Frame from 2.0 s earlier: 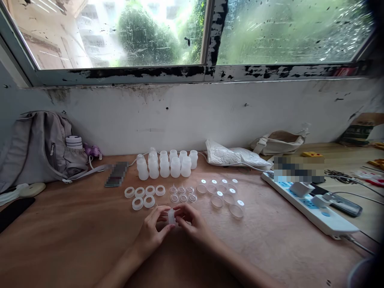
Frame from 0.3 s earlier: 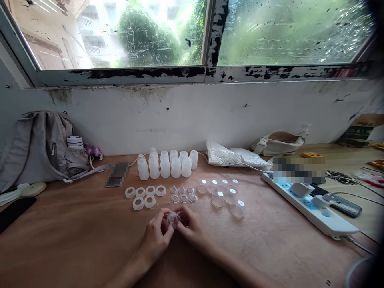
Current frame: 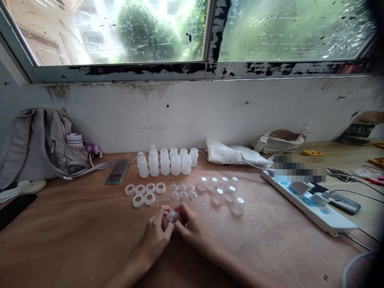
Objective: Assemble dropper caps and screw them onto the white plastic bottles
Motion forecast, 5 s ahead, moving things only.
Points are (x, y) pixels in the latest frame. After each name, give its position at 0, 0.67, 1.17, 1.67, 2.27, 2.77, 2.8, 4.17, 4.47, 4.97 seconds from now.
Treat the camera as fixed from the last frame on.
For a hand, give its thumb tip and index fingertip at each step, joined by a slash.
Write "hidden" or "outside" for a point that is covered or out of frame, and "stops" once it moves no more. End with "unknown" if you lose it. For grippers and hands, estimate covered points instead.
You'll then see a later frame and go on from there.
white screw collar ring: (172, 217) (174, 218) (173, 218) (173, 220) (173, 221) (173, 214) (173, 214) (160, 212) stops
clear dropper tip: (172, 215) (174, 216) (173, 217) (173, 218) (173, 219) (173, 208) (173, 208) (164, 208) (161, 206) (161, 209)
white plastic bottle: (165, 165) (165, 165) (165, 165) (165, 165) (165, 165) (165, 165) (165, 165) (165, 165) (162, 165) (176, 194)
left hand: (170, 221)/(173, 215) (173, 214)/(174, 214) (172, 214)/(173, 218) (173, 215)/(172, 220) (172, 217)/(172, 220) (173, 219)/(171, 213) (172, 219)/(171, 213) (164, 213)/(165, 207) (161, 211)/(162, 204) (162, 213)/(163, 204)
right hand: (178, 221)/(174, 216) (175, 213)/(174, 215) (175, 213)/(175, 218) (174, 214)/(174, 218) (175, 216)/(175, 219) (180, 218)/(177, 215) (180, 218)/(177, 215) (171, 174)/(169, 163) (165, 167)/(164, 162) (184, 187)/(184, 184)

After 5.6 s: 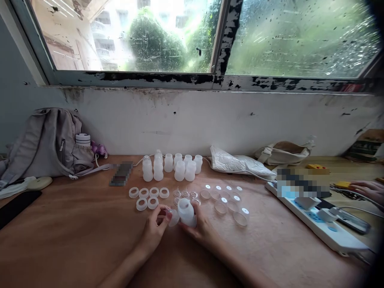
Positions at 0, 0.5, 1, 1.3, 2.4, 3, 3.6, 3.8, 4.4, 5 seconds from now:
white screw collar ring: (173, 217) (168, 209) (170, 213) (169, 212) (169, 212) (170, 212) (168, 218) (171, 217) (172, 217) (169, 236)
clear dropper tip: (170, 215) (162, 207) (164, 212) (164, 210) (163, 209) (163, 211) (165, 214) (165, 214) (167, 217) hidden
white plastic bottle: (187, 213) (184, 215) (184, 214) (184, 215) (186, 217) (186, 215) (186, 222) (188, 216) (189, 215) (185, 234)
left hand: (170, 212)/(170, 212) (164, 206)/(166, 206) (167, 207)/(170, 212) (166, 208)/(167, 210) (166, 208)/(167, 208) (172, 215)/(168, 206) (168, 211)/(172, 214) (177, 227)/(176, 216) (172, 216)/(172, 207) (177, 242)/(176, 231)
right hand: (184, 223)/(185, 205) (186, 224)/(185, 207) (195, 218)/(186, 207) (192, 221)/(185, 208) (192, 211)/(190, 206) (195, 206)/(191, 208) (187, 229)/(190, 214) (191, 212)/(192, 210) (191, 214)/(192, 209) (186, 238)/(188, 222)

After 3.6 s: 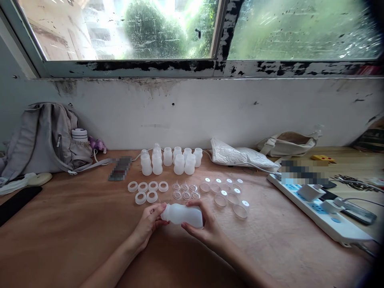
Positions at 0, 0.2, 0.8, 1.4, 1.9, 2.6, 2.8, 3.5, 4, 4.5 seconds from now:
white screw collar ring: (166, 212) (168, 210) (170, 210) (166, 229) (160, 232) (164, 220) (166, 203) (165, 194) (174, 195) (185, 204)
clear dropper tip: (162, 207) (163, 208) (164, 210) hidden hidden hidden hidden (165, 186) (177, 187) (190, 201)
white plastic bottle: (184, 215) (186, 210) (187, 209) (183, 227) (179, 232) (180, 221) (181, 211) (165, 214) (168, 214) (170, 213)
clear dome cap: (221, 199) (221, 199) (221, 199) (221, 199) (221, 199) (221, 199) (221, 199) (221, 199) (220, 199) (199, 198)
left hand: (166, 205)/(170, 207) (174, 221)/(174, 210) (170, 209)/(170, 200) (175, 235)/(174, 224) (168, 246)/(172, 234) (165, 218)/(168, 215) (160, 209)/(164, 197) (170, 208)/(171, 202) (171, 209)/(170, 201) (175, 216)/(171, 205)
right hand: (184, 222)/(188, 207) (189, 205)/(191, 203) (189, 207)/(190, 202) (184, 232)/(186, 216) (180, 241)/(181, 223) (178, 223)/(184, 212) (180, 217)/(187, 205) (193, 210)/(188, 198) (219, 191)/(217, 190) (206, 190)/(203, 194)

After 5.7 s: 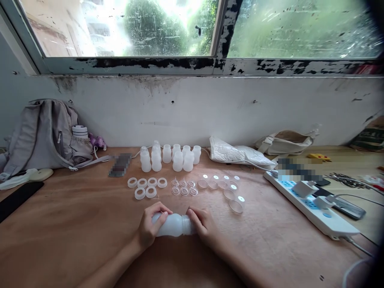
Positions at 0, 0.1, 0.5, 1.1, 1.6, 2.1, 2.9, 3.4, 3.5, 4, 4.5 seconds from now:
white screw collar ring: (187, 225) (187, 227) (189, 233) (185, 216) (185, 198) (173, 153) (166, 149) stops
white plastic bottle: (171, 225) (171, 228) (173, 235) (173, 217) (175, 205) (168, 164) (166, 159) stops
clear dome cap: (194, 225) (194, 227) (194, 232) (191, 215) (191, 196) (175, 148) (166, 146) stops
white screw collar ring: (151, 192) (151, 192) (151, 192) (151, 192) (151, 192) (151, 192) (150, 192) (150, 192) (151, 192) (163, 204) (167, 204)
clear dropper tip: (194, 191) (194, 191) (194, 191) (194, 191) (194, 191) (194, 191) (194, 191) (194, 191) (194, 191) (194, 191) (187, 196)
left hand: (169, 212)/(173, 217) (168, 214)/(172, 220) (166, 220)/(172, 227) (165, 211)/(170, 211) (171, 215)/(173, 200) (153, 195)/(156, 188) (151, 194)/(154, 191) (154, 200)/(156, 194) (155, 201)/(157, 193) (164, 209)/(164, 208) (168, 212)/(172, 197)
right hand: (188, 211)/(194, 226) (189, 215)/(193, 229) (189, 223)/(191, 234) (189, 203)/(186, 212) (191, 197)/(189, 191) (171, 150)/(173, 145) (163, 150)/(167, 145) (191, 185)/(189, 183) (195, 190)/(195, 186) (196, 195)/(193, 190) (190, 200)/(187, 195)

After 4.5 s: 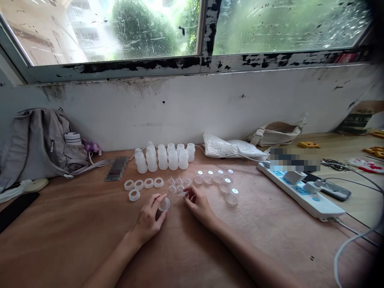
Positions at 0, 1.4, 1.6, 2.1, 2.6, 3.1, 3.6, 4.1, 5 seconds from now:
white screw collar ring: (164, 204) (174, 211) (172, 211) (169, 210) (169, 209) (169, 210) (170, 210) (171, 213) (171, 217)
clear dropper tip: (183, 194) (175, 210) (174, 210) (170, 209) (170, 208) (170, 208) (170, 210) (171, 212) (171, 215)
left hand: (165, 211)/(168, 197) (171, 220)/(174, 204) (170, 216)/(174, 204) (166, 214)/(172, 204) (167, 215)/(171, 204) (167, 214)/(169, 206) (167, 209)/(171, 205) (169, 208)/(170, 210) (169, 211)/(168, 214)
right hand: (186, 198)/(183, 193) (172, 208)/(177, 205) (171, 209)/(176, 205) (171, 213)/(169, 209) (174, 213)/(170, 207) (174, 214)/(169, 208) (172, 208)/(169, 206) (172, 208)/(171, 212) (171, 211)/(169, 212)

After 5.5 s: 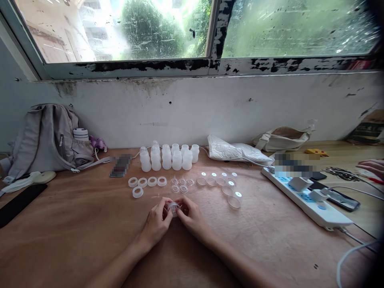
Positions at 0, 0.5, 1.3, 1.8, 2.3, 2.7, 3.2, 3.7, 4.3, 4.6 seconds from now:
white screw collar ring: (173, 208) (173, 208) (175, 208) (173, 209) (170, 207) (169, 212) (171, 210) (160, 200) stops
clear dropper tip: (173, 206) (173, 205) (175, 206) (173, 207) (174, 202) (172, 209) (173, 207) (161, 198) stops
left hand: (171, 210)/(173, 205) (170, 211)/(173, 207) (170, 210)/(174, 203) (172, 211)/(173, 207) (169, 203)/(170, 202) (170, 202)/(173, 204) (172, 205)/(175, 203) (163, 202)/(161, 195) (161, 198)/(159, 193) (161, 198)/(160, 193)
right hand: (177, 209)/(174, 205) (179, 211)/(175, 208) (176, 212)/(174, 206) (174, 213)/(174, 208) (178, 200)/(175, 198) (175, 207)/(176, 207) (177, 204)/(179, 208) (175, 158)/(174, 158) (172, 146)/(169, 145) (172, 148)/(167, 147)

